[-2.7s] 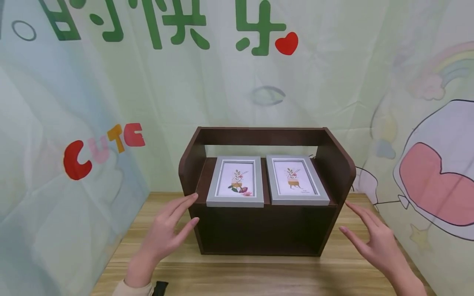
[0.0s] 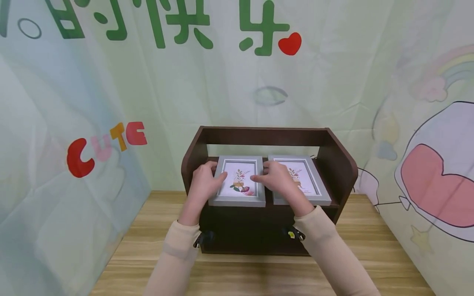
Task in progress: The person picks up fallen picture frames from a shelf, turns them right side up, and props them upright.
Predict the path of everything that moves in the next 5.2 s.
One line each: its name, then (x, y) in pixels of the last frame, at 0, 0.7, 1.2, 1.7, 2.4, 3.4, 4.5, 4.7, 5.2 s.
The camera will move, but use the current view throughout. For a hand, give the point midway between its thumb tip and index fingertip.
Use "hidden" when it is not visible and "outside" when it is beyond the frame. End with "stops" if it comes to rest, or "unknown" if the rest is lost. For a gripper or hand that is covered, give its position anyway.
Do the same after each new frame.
gray picture frame with plant and pink flower print: (239, 179) (239, 179) (238, 177) (238, 172) (240, 167) (242, 159) stops
left hand: (213, 168) (212, 169) (210, 168) (209, 163) (209, 160) (211, 154) stops
right hand: (248, 170) (247, 173) (249, 169) (253, 165) (255, 162) (257, 156) stops

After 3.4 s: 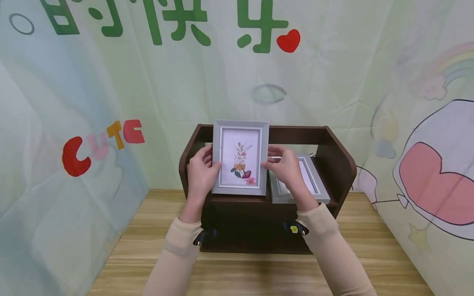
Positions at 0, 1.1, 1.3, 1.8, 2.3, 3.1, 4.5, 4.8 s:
left hand: (209, 152) (210, 151) (210, 152) (210, 153) (212, 161) (215, 170) (226, 178) (228, 178)
right hand: (255, 154) (256, 153) (256, 154) (256, 153) (258, 153) (262, 153) (245, 129) (236, 129)

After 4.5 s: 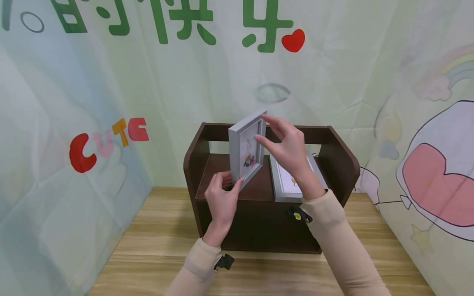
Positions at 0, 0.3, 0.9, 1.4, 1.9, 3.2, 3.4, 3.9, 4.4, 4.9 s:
left hand: (230, 176) (231, 176) (235, 178) (239, 179) (245, 182) (238, 179) (237, 179) (230, 176) (219, 172) (212, 172)
right hand: (249, 128) (241, 127) (238, 131) (238, 132) (238, 133) (242, 134) (242, 134) (240, 134) (234, 135) (223, 136)

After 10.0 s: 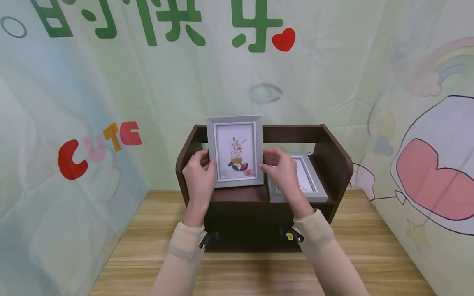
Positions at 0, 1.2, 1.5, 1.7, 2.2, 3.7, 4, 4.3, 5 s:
gray picture frame with plant and pink flower print: (236, 152) (223, 151) stops
left hand: (204, 155) (196, 156) (197, 155) (203, 153) (234, 153) (263, 177) (263, 175) (261, 174) (259, 169)
right hand: (251, 158) (237, 159) (237, 160) (240, 159) (264, 157) (297, 170) (297, 170) (300, 168) (304, 163)

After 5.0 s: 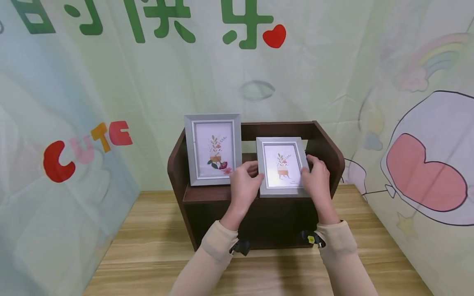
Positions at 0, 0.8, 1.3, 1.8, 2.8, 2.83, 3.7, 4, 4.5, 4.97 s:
gray picture frame with potted plant print: (283, 166) (282, 157) (283, 155) (283, 153) stops
left hand: (253, 167) (249, 160) (249, 160) (249, 158) (249, 156) (249, 156) (250, 157) (250, 159) (251, 162) (254, 164)
right hand: (297, 160) (297, 154) (297, 152) (297, 151) (297, 150) stops

